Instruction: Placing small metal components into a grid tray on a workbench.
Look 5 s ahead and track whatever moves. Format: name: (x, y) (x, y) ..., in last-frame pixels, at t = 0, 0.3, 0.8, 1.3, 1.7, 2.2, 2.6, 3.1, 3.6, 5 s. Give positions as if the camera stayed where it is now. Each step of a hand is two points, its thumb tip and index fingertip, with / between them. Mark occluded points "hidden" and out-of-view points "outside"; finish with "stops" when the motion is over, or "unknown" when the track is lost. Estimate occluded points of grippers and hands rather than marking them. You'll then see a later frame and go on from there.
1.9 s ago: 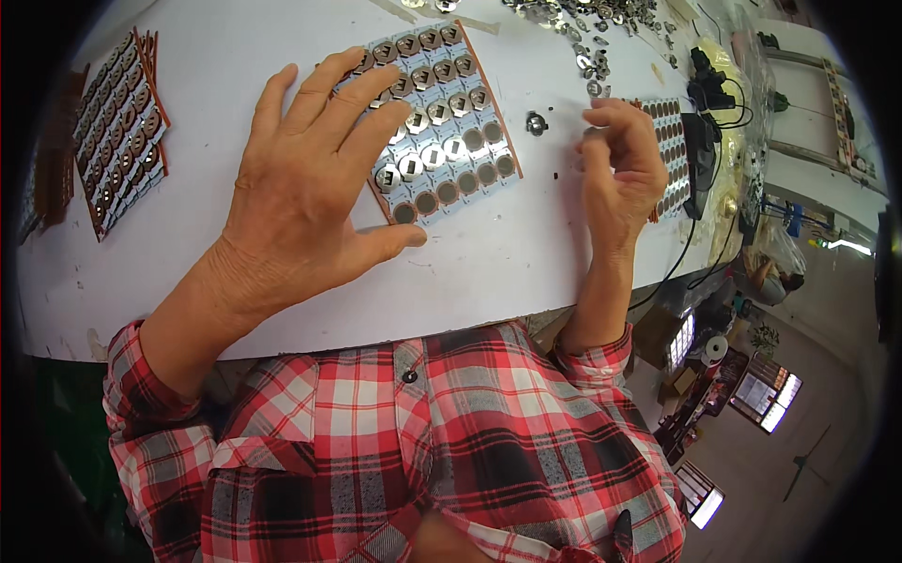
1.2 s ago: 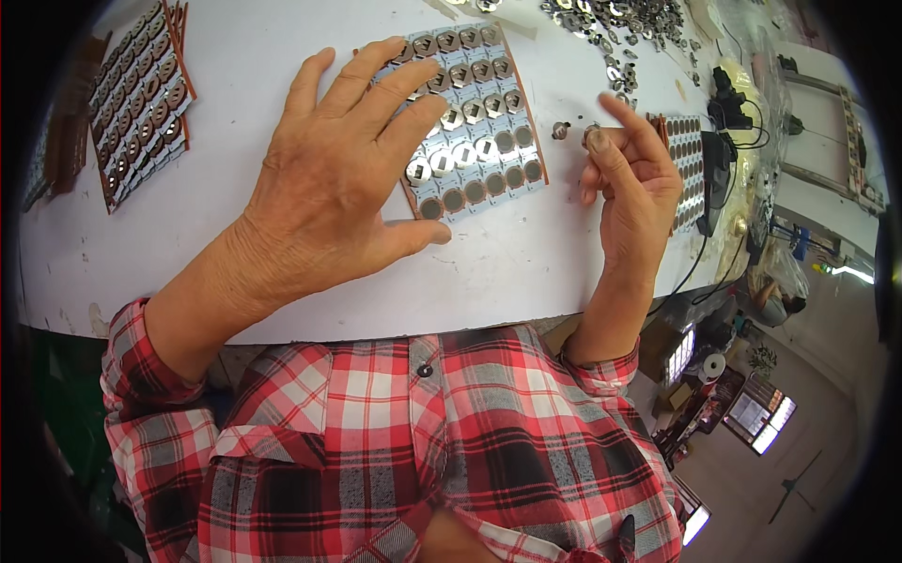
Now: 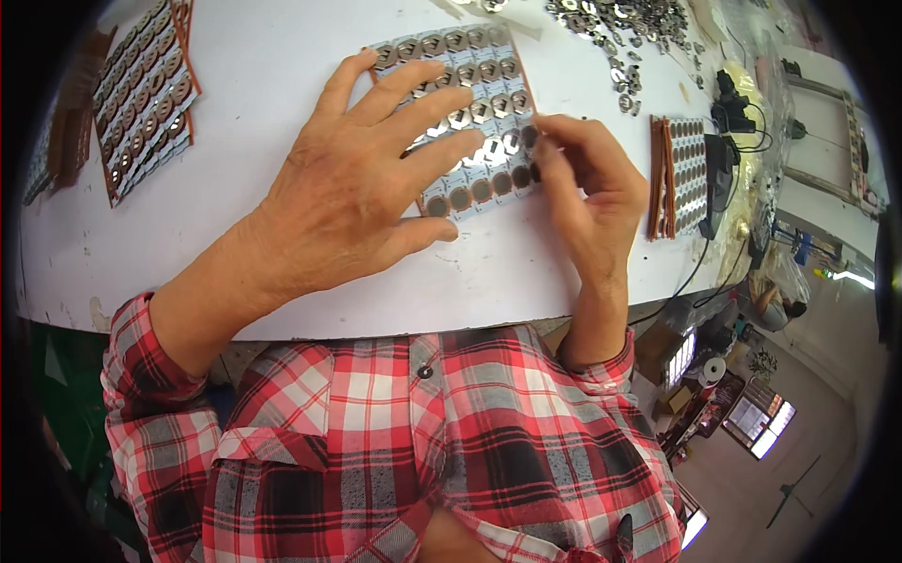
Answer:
grid board filled with metal clips: (458, 122) (460, 120) (459, 123) (459, 123) (459, 123) (459, 123) (458, 123) (452, 106) stops
small round metal clip: (564, 131) (564, 131) (579, 130) (529, 138) (530, 138) (532, 136) (530, 137) (526, 115) stops
small round metal clip: hidden hidden hidden hidden hidden hidden hidden (628, 103) (581, 116) (440, 190)
left hand: (424, 222)/(476, 141) (420, 221)/(472, 141) (424, 222)/(475, 140) (425, 221)/(476, 142) (427, 222)/(479, 140) (428, 224)/(477, 140) (426, 231)/(476, 143) (421, 214)/(467, 126) (425, 209)/(465, 120) (429, 158)/(458, 100)
right hand: (550, 148)/(543, 130) (574, 149)/(576, 125) (590, 134)/(576, 127) (537, 136)/(539, 129) (538, 138)/(532, 129) (537, 141)/(549, 105) (534, 143)/(549, 108) (619, 115)/(633, 93) (602, 123)/(598, 100) (455, 190)/(448, 178)

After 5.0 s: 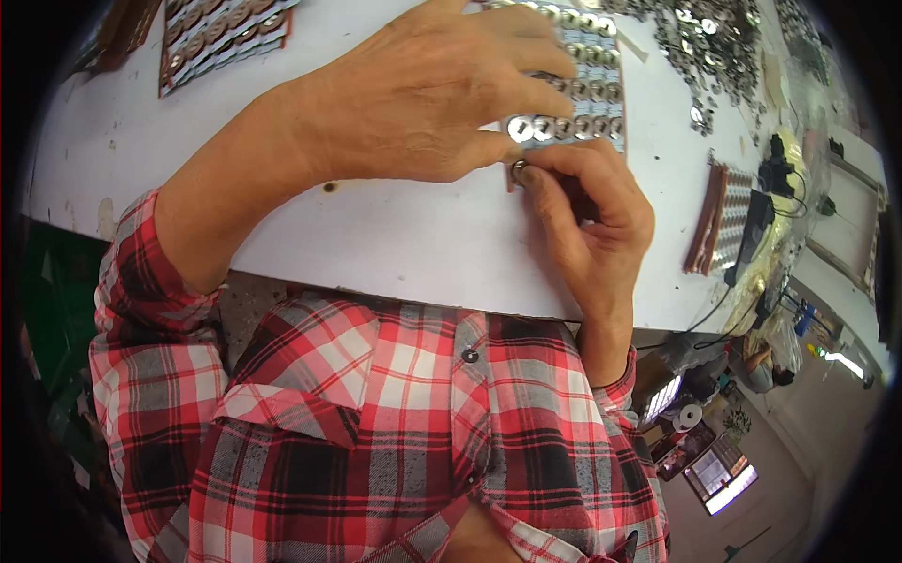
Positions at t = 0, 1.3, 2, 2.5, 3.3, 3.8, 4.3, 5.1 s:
small round metal clip: hidden (644, 183) (578, 182) (580, 193) (589, 207) (594, 215) (581, 199) (561, 228)
left hand: (526, 135)/(565, 91) (473, 132)/(557, 109) (554, 204)/(575, 178) (568, 192)/(561, 195) (535, 237)/(566, 223) (570, 201)/(586, 186) (543, 190)/(574, 157) (549, 155)/(546, 165)
right hand: (534, 174)/(533, 161) (651, 192)/(658, 186) (559, 210)/(586, 189) (567, 212)/(576, 186) (586, 209)/(568, 223) (579, 234)/(608, 215) (585, 212)/(582, 200) (576, 232)/(579, 212)

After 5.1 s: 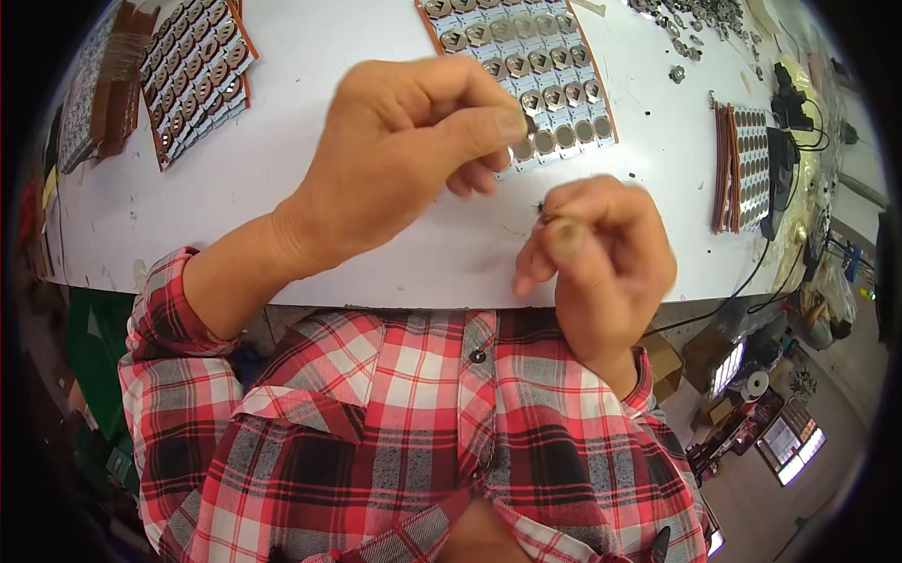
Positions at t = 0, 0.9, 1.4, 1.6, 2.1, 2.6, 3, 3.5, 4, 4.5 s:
small round metal clip: (545, 214) (534, 151) stops
small round metal clip: (527, 124) hidden hidden hidden hidden (540, 137) (558, 142) (570, 138) (564, 140) (554, 143)
left hand: (515, 142)/(516, 152) (485, 95)/(489, 100) (499, 84)/(492, 99) (501, 84)/(494, 97) (503, 100)/(491, 116) (518, 144)/(526, 141) (529, 174)/(527, 169) (521, 294)/(538, 256) (495, 320)/(524, 285) (473, 239)/(508, 197)
right hand: (563, 216)/(563, 193) (556, 158)/(556, 140) (550, 152)/(542, 135) (551, 155)/(544, 135) (548, 162)/(539, 138) (561, 148)/(564, 120) (582, 138)/(583, 119) (581, 131)/(579, 113) (573, 139)/(567, 118) (563, 143)/(564, 123)

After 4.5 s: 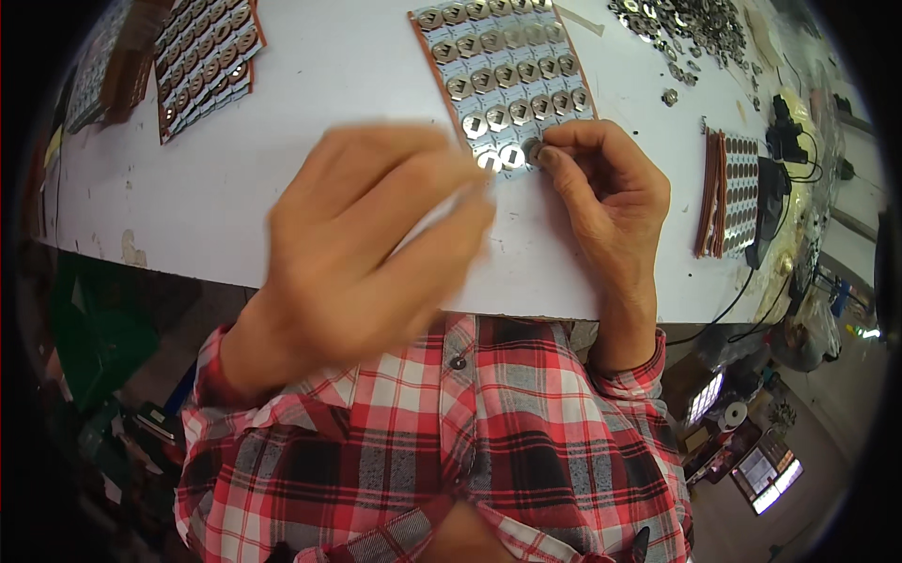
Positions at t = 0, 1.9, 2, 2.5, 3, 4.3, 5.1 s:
small round metal clip: (669, 97) (583, 152) (559, 158) (556, 157) (554, 161) (550, 167) (542, 170)
left hand: (449, 237)/(484, 196) (462, 202)/(492, 157) (468, 201)/(500, 161) (470, 198)/(503, 166) (472, 201)/(505, 169) (483, 204)/(516, 173) (459, 195)/(517, 173)
right hand: (548, 154)/(551, 135) (602, 150)/(594, 138) (578, 154)/(568, 143) (568, 160)/(561, 141) (567, 166)/(559, 142) (562, 164)/(561, 151) (651, 118)/(652, 109)

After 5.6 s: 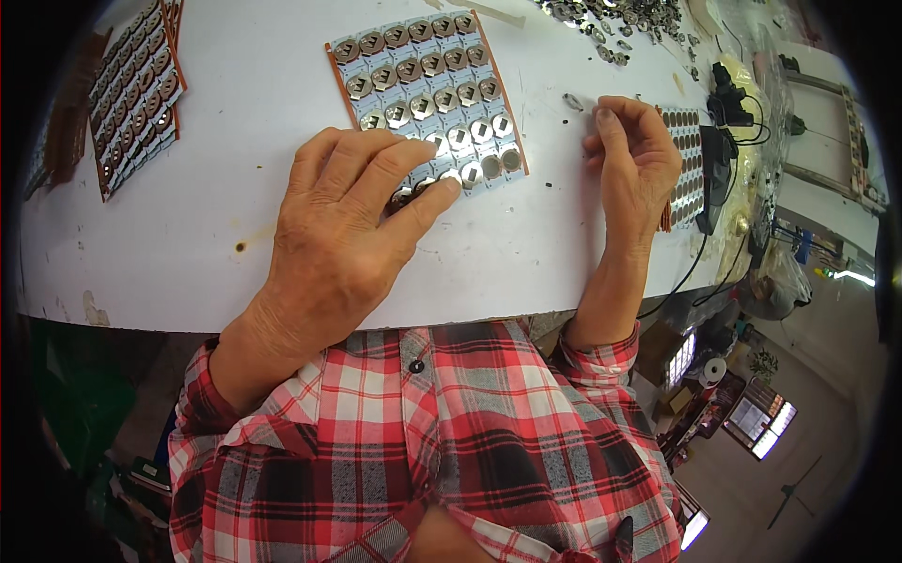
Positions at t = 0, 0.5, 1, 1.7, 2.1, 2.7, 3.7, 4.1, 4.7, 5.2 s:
grid board filled with metal clips: (428, 106) (426, 106) (424, 108) (423, 108) (424, 110) (415, 112) (415, 115) (400, 107) (375, 117) (390, 121)
small round metal clip: (572, 101) (562, 141) (512, 159) (500, 196) (506, 161) (492, 172) (486, 176) (476, 176) (460, 176) (460, 176)
left hand: (390, 212)/(438, 187) (388, 214)/(438, 186) (391, 217)/(439, 185) (395, 215)/(436, 186) (398, 218)/(435, 187) (403, 219)/(442, 188) (420, 228)/(454, 189) (391, 223)/(432, 192) (360, 235)/(422, 192) (394, 245)/(426, 197)
right hand: (591, 109)/(592, 96) (567, 146)/(569, 141) (529, 157)/(515, 149) (518, 191)/(514, 175) (515, 164)/(507, 141) (504, 171)/(504, 150) (500, 178)/(493, 162) (579, 135)/(579, 109) (621, 110)/(608, 94) (536, 126)/(534, 100)

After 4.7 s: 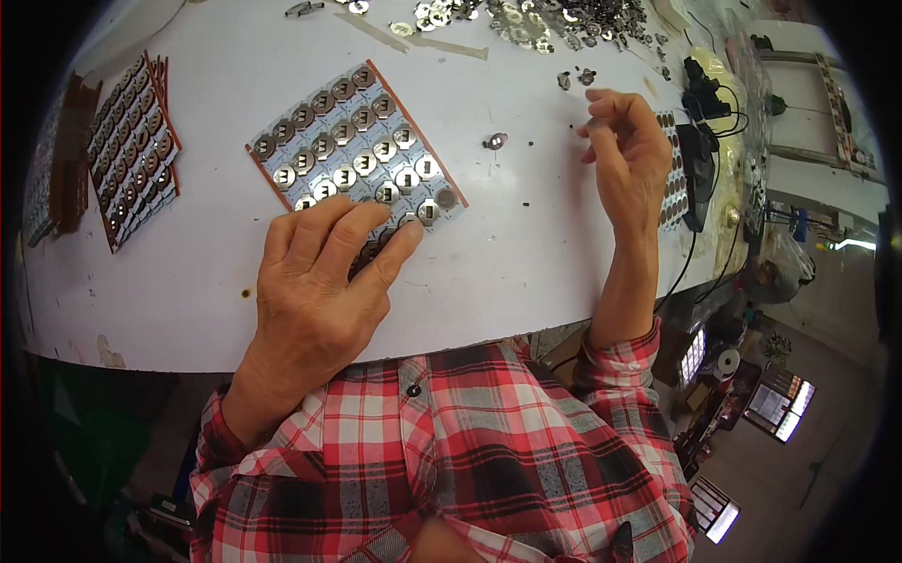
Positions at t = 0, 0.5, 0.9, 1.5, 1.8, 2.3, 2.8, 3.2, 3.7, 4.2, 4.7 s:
grid board filled with metal clips: (357, 166) (373, 166) (370, 166) (372, 166) (369, 166) (331, 190) (323, 175) (136, 128) (133, 111) (126, 142) (126, 142)
empty grid board with round pads: (669, 169) (669, 169) (669, 169) (669, 169) (669, 169) (669, 169) (663, 156) (659, 167) (587, 186) (436, 208) (451, 230)
small round metal clip: (495, 141) (497, 153) (484, 191) (475, 203) (466, 204) hidden hidden hidden hidden hidden hidden
small round metal clip: hidden hidden hidden hidden hidden hidden hidden hidden hidden (565, 80) (533, 155)
left hand: (356, 275)/(408, 231) (388, 281)/(412, 236) (395, 271)/(434, 230) (391, 269)/(433, 230) (386, 268)/(429, 230) (328, 286)/(320, 202) (358, 232)/(284, 126) (173, 126)/(99, 124) (170, 116)/(102, 91) (367, 274)/(354, 200) (420, 305)/(417, 239)
right hand: (595, 125)/(581, 111) (513, 154)/(507, 129) (487, 199)/(477, 176) (477, 200)/(476, 184) (476, 209)/(469, 196) (624, 180)/(679, 148) (648, 190)/(666, 170) (638, 197)/(680, 170) (527, 248)/(621, 159) (574, 101)/(579, 76) (548, 151)/(531, 141)

